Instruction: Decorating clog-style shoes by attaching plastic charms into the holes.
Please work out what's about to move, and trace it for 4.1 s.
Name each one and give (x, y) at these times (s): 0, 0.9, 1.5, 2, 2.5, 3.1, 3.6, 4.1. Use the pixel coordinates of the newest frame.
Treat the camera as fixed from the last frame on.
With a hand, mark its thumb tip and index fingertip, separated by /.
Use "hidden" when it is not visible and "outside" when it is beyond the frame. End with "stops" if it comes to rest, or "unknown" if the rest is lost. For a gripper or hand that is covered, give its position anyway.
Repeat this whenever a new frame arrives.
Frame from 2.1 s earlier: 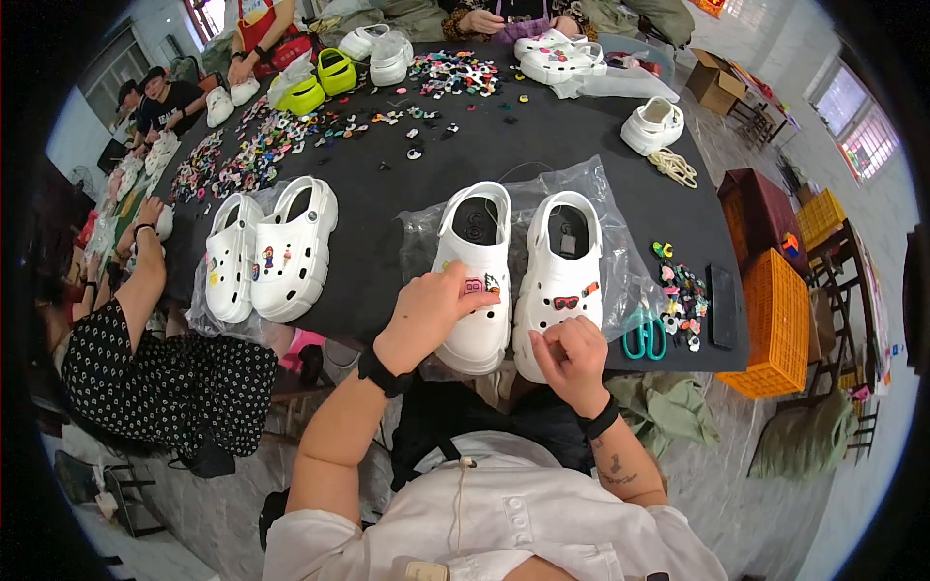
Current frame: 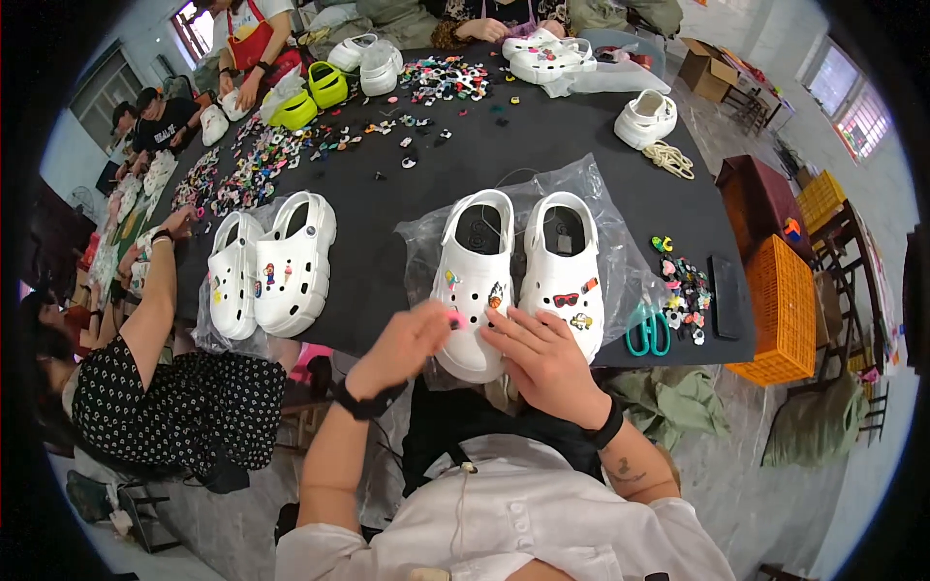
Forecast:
white clog with orange charms: (474, 283) (474, 283) (474, 283) (474, 283) (474, 283) (424, 272) (363, 267) (364, 271)
white clog with red sunglasses charm: (561, 280) (561, 280) (561, 280) (561, 280) (561, 280) (511, 265) (449, 255) (451, 256)
clear plastic bag: (535, 261) (535, 261) (535, 261) (535, 261) (531, 267) (488, 245) (434, 243) (434, 245)
pink shoe charm: (455, 320) (624, 324) (688, 301) hidden hidden hidden hidden hidden
left hand: (449, 322)/(448, 335) (496, 408)/(501, 393) (468, 395)/(469, 382) (457, 379)/(454, 359) (435, 262)/(421, 259) (364, 237)/(370, 248) (319, 243)/(325, 245) (340, 278)/(331, 264)
right hand: (517, 363)/(491, 331) (624, 341)/(626, 332) (686, 301)/(688, 296) (692, 308)/(695, 295) (609, 337)/(611, 322) (595, 357)/(599, 334) (577, 349)/(576, 334) (564, 323)/(563, 318)

